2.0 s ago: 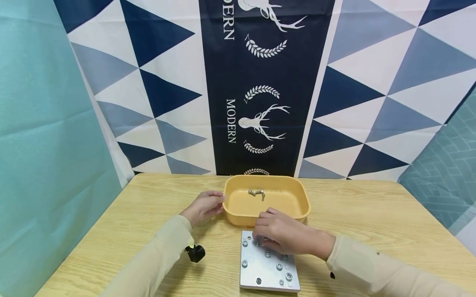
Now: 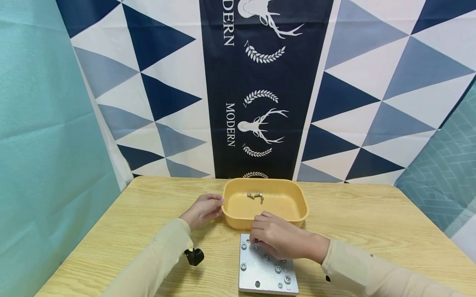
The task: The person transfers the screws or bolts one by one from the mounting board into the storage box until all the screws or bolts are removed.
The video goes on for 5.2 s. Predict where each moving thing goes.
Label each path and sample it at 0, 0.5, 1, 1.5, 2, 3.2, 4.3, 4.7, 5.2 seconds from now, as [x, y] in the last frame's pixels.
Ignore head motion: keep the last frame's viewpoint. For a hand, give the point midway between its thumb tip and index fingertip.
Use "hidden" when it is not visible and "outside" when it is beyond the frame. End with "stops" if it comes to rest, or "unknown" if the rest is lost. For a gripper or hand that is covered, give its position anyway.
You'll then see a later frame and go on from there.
small silver screw: [256, 243] [256, 240] [260, 234] [261, 229] [263, 219] [263, 198] hidden hidden hidden
right hand: [261, 244] [262, 240] [264, 234] [266, 227] [269, 217] [269, 195] [264, 184] [263, 198] [262, 218]

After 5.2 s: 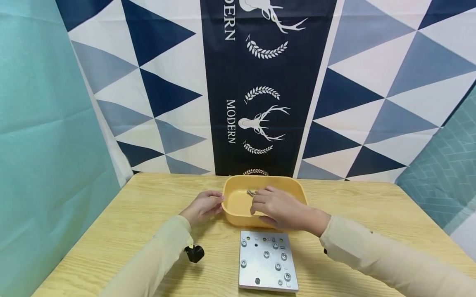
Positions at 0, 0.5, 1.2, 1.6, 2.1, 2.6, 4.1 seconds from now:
right hand: [263, 216] [259, 236] [261, 264] [265, 275] [262, 281] [261, 283] [262, 277]

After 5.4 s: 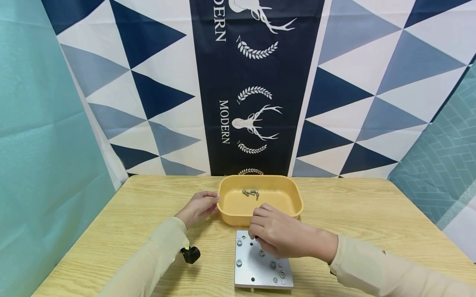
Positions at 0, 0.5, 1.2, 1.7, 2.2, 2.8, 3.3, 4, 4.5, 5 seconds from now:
black bolt: [256, 238] [259, 225] [262, 210] [262, 201] [260, 197] [257, 193] [258, 203] stops
right hand: [262, 237] [265, 225] [268, 209] [267, 200] [266, 196] [262, 190] [261, 186] [264, 203] [265, 226] [265, 248]

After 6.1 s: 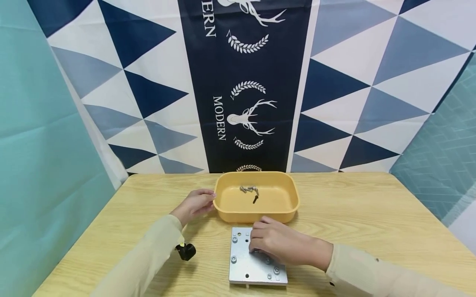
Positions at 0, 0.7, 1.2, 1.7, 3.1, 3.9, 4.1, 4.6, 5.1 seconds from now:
silver socket-head bolt: [257, 252] [257, 250] [257, 248] [256, 242] [260, 204] [261, 191] [262, 189] [260, 184] [256, 179]
right hand: [259, 250] [261, 249] [262, 248] [262, 240] [267, 204] [267, 190] [269, 187] [268, 182] [263, 178]

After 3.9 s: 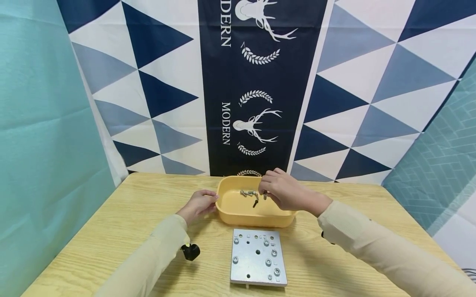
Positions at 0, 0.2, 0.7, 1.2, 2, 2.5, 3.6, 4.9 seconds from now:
silver socket-head bolt: [265, 196] [265, 193] [263, 189] [259, 183] [250, 187] [252, 187] [248, 196] [248, 196]
right hand: [271, 194] [273, 192] [271, 187] [266, 183] [257, 184] [259, 183] [260, 187] [279, 253]

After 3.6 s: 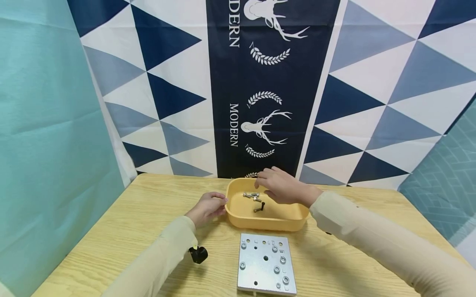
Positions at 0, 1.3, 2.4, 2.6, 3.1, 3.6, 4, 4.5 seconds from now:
silver socket-head bolt: [283, 260] [283, 259] [283, 260] [283, 259] [282, 257] [280, 250] [275, 237] [274, 218]
right hand: [268, 191] [288, 260] [288, 260] [289, 260] [289, 256] [287, 246] [282, 233] [280, 215]

